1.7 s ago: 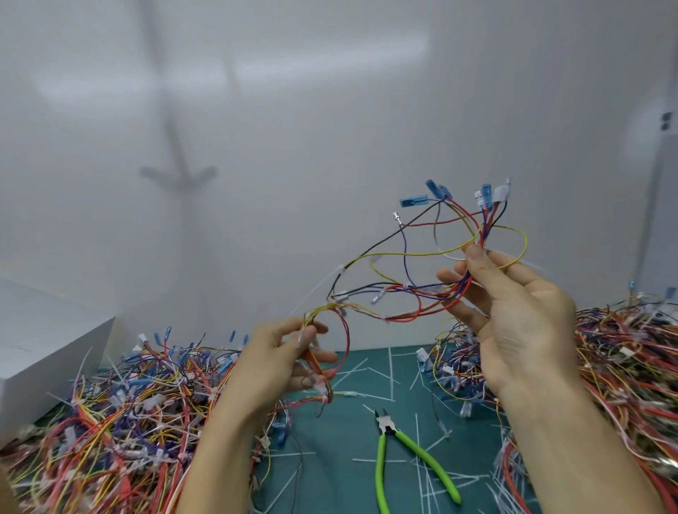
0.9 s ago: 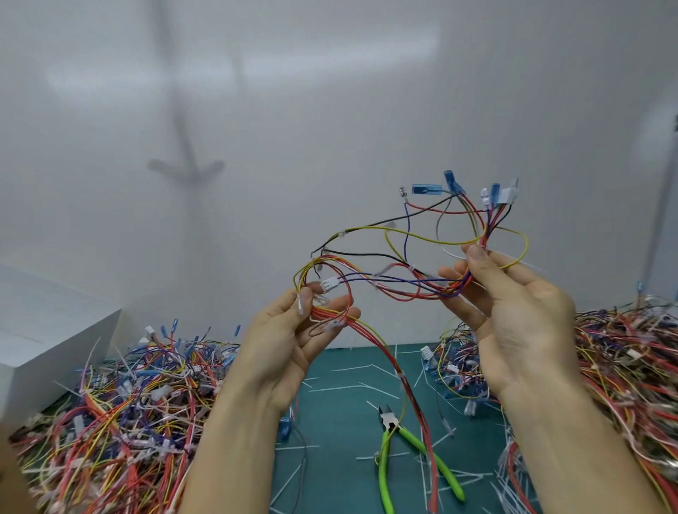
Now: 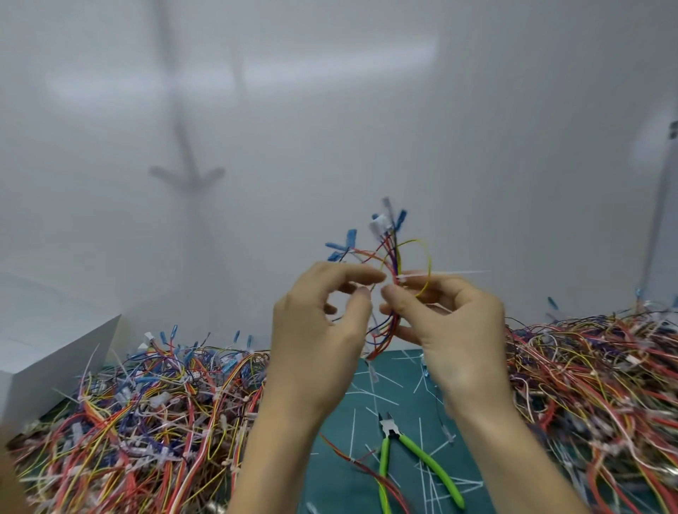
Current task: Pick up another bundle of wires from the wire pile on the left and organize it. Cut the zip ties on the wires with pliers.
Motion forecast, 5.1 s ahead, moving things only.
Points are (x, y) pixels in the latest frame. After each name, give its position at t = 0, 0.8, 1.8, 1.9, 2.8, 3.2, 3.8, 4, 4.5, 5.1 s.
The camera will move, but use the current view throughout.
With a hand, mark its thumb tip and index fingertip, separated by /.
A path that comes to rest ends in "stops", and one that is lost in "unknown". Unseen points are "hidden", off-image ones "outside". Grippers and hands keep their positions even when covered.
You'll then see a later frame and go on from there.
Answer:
multicolored wire bundle: (386, 318) (320, 330) (326, 337) (327, 341) (332, 328) (336, 329) stops
green-handled cutting pliers: (404, 454) (404, 454) (408, 312) (423, 303) (381, 344) (377, 341) (379, 338) (382, 339) (382, 358) (384, 347)
left hand: (363, 288)/(386, 280) (334, 298)/(329, 286) (333, 287)/(343, 284) (356, 288)/(342, 286) (323, 282)/(334, 273) (331, 282)/(345, 279) (343, 284)/(354, 281) (346, 283)/(356, 280) (347, 282)/(362, 278) (351, 281)/(362, 276)
right hand: (384, 286)/(396, 282) (407, 396)/(405, 385) (410, 291)/(412, 306) (393, 295)/(428, 297) (354, 323)/(351, 331) (353, 314)/(359, 346) (356, 310)/(368, 353) (356, 309)/(368, 357) (356, 301)/(360, 360) (354, 302)/(372, 359)

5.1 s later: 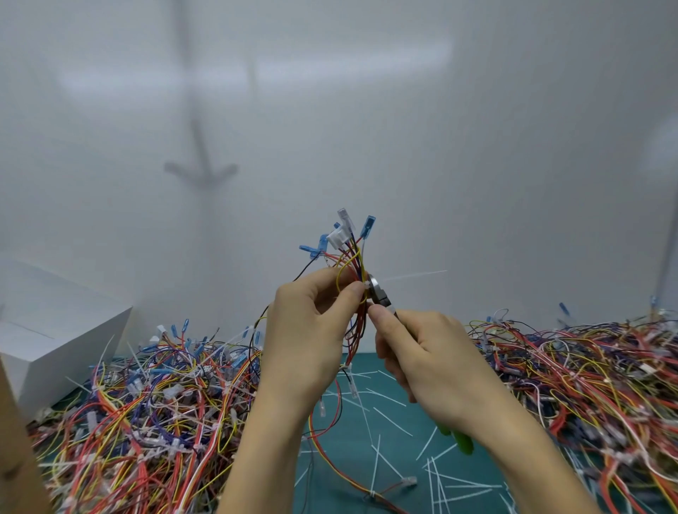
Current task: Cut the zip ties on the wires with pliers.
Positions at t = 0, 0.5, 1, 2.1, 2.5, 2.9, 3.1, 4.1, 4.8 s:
multicolored wire bundle: (356, 326) (355, 326) (354, 326) (389, 327) (411, 320) (418, 320) (414, 319) (346, 333) (341, 333)
green-handled cutting pliers: (405, 344) (405, 348) (400, 355) (439, 314) (474, 305) (483, 308) (477, 310) (431, 328) (406, 342)
left hand: (368, 279)/(378, 274) (368, 279)/(382, 274) (363, 279)/(382, 270) (381, 301)/(412, 285) (306, 313)/(331, 309) (333, 318)/(356, 324) (352, 319)/(368, 325) (356, 288)/(360, 284) (353, 282)/(354, 279)
right hand: (370, 300)/(386, 357) (370, 303)/(380, 364) (366, 299)/(367, 362) (389, 287)/(402, 306) (438, 270)/(437, 288) (446, 271)/(445, 288) (441, 273)/(440, 289) (393, 293)/(388, 319) (378, 309)/(385, 357)

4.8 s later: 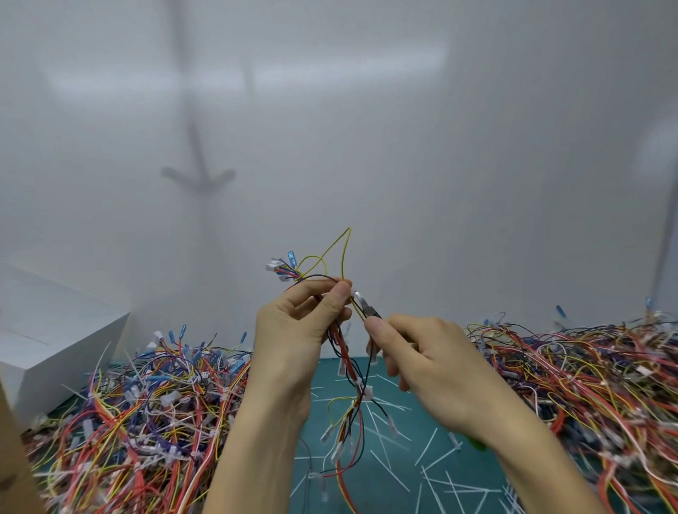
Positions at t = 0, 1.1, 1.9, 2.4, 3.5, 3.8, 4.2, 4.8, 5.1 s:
multicolored wire bundle: (338, 339) (338, 340) (333, 344) (344, 337) (416, 320) (412, 321) (402, 319) (344, 316) (354, 317)
green-handled cutting pliers: (403, 348) (401, 356) (407, 360) (427, 343) (467, 312) (459, 314) (446, 312) (456, 313) (437, 318)
left hand: (350, 287)/(351, 284) (349, 290)/(353, 288) (353, 295)/(355, 292) (334, 291)/(359, 308) (333, 347)/(320, 334) (381, 308)/(349, 239) (398, 302)/(399, 305) (322, 280)/(336, 278) (347, 286)/(334, 282)
right hand: (375, 315)/(382, 362) (369, 312)/(375, 367) (366, 317)/(378, 375) (390, 294)/(383, 335) (421, 291)/(424, 294) (414, 290)/(416, 293) (403, 287)/(404, 291) (420, 287)/(410, 286) (396, 299)/(397, 309)

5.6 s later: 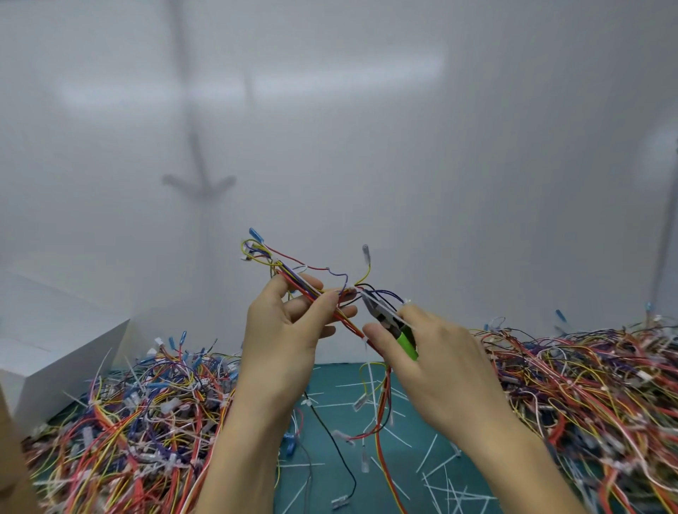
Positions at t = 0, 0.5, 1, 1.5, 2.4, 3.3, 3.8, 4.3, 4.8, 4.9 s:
multicolored wire bundle: (347, 321) (361, 322) (363, 321) (362, 323) (361, 329) (352, 323) (385, 304) (372, 303) (356, 316) (354, 317)
green-handled cutting pliers: (405, 343) (408, 336) (409, 334) (411, 335) (410, 340) (402, 347) (432, 330) (424, 330) (402, 346) (401, 346)
left hand: (335, 288)/(325, 288) (355, 291)/(346, 291) (358, 291)/(348, 291) (359, 292)/(349, 294) (358, 295)/(347, 294) (340, 284)/(350, 276) (347, 298)/(367, 300) (380, 304)/(391, 289) (349, 302)/(366, 313) (346, 300)/(363, 313)
right hand: (369, 327)/(403, 350) (377, 321)/(396, 340) (373, 316)/(400, 340) (375, 317)/(387, 333) (370, 314)/(401, 362) (359, 346)/(356, 337) (392, 308)/(382, 320) (386, 309)/(372, 311) (363, 330)/(394, 355) (363, 330)/(397, 355)

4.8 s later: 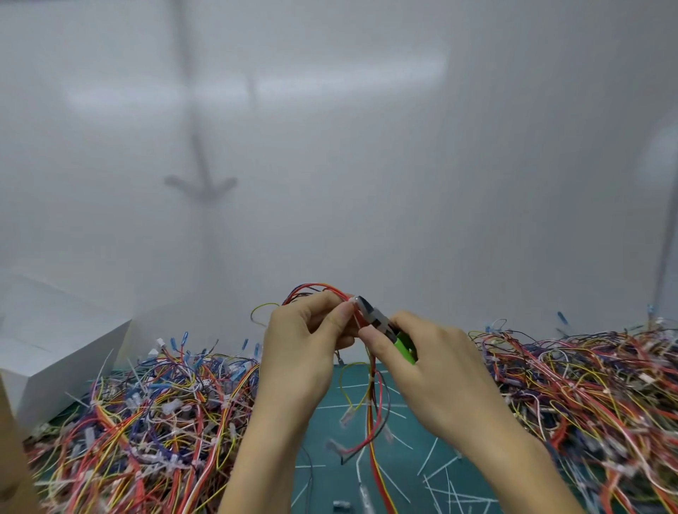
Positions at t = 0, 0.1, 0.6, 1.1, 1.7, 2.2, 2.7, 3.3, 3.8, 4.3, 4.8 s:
multicolored wire bundle: (358, 318) (356, 318) (356, 318) (355, 316) (353, 313) (355, 312) (354, 312) (353, 314) (351, 314) (343, 324) (351, 329)
green-handled cutting pliers: (404, 348) (403, 348) (402, 348) (402, 349) (401, 347) (401, 347) (400, 350) (397, 351) (446, 330) (467, 325) (412, 350)
left hand: (350, 304)/(368, 315) (348, 302)/(365, 315) (349, 308)/(361, 314) (351, 303)/(361, 314) (356, 306)/(364, 324) (358, 305)/(365, 323) (360, 305)/(363, 325) (356, 308)/(362, 326) (347, 307)/(363, 316) (331, 305)/(348, 312) (313, 291)/(326, 301)
right hand: (365, 332)/(395, 356) (365, 331)/(399, 357) (364, 335)/(398, 356) (365, 332)/(392, 359) (359, 327)/(399, 365) (358, 324)/(404, 369) (356, 324)/(400, 370) (357, 322)/(389, 370) (446, 273)/(422, 303) (422, 297)/(419, 304) (367, 343)/(383, 355)

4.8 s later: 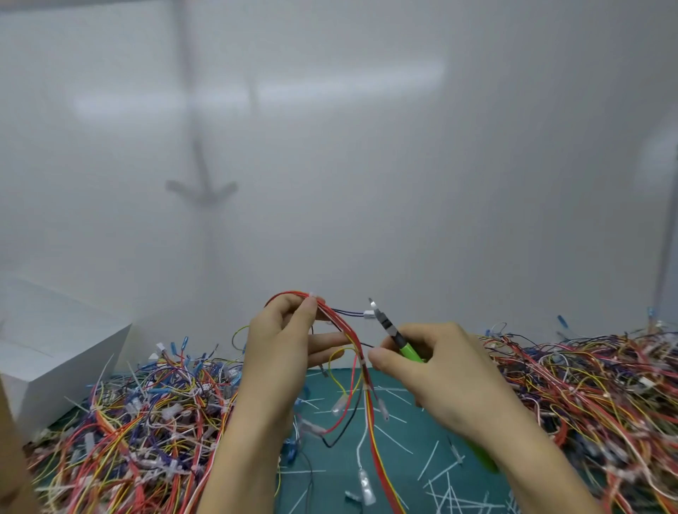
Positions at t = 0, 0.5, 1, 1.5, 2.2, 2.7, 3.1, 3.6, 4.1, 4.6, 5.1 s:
multicolored wire bundle: (350, 334) (365, 334) (345, 321) (347, 321) (347, 323) (349, 321) (348, 320) (349, 319) (340, 321) (348, 322) (328, 315)
green-handled cutting pliers: (411, 355) (416, 342) (405, 355) (403, 357) (403, 357) (406, 357) (406, 358) (410, 371) (425, 356) (423, 347) (408, 363)
left hand: (312, 295)/(325, 306) (369, 329)/(357, 322) (335, 313)/(334, 307) (344, 315)/(340, 311) (344, 315)/(340, 310) (345, 317)/(340, 310) (346, 315)/(342, 309) (348, 313)/(342, 306) (332, 305)/(329, 303) (357, 332)/(336, 301) (331, 308)/(299, 274)
right hand: (366, 348)/(382, 360) (367, 337)/(378, 334) (362, 337)/(385, 366) (360, 341)/(398, 369) (359, 339)/(386, 364) (356, 341)/(393, 367) (358, 339)/(393, 368) (360, 329)/(381, 380) (377, 315)/(382, 345) (381, 318)/(381, 337) (364, 348)/(375, 370)

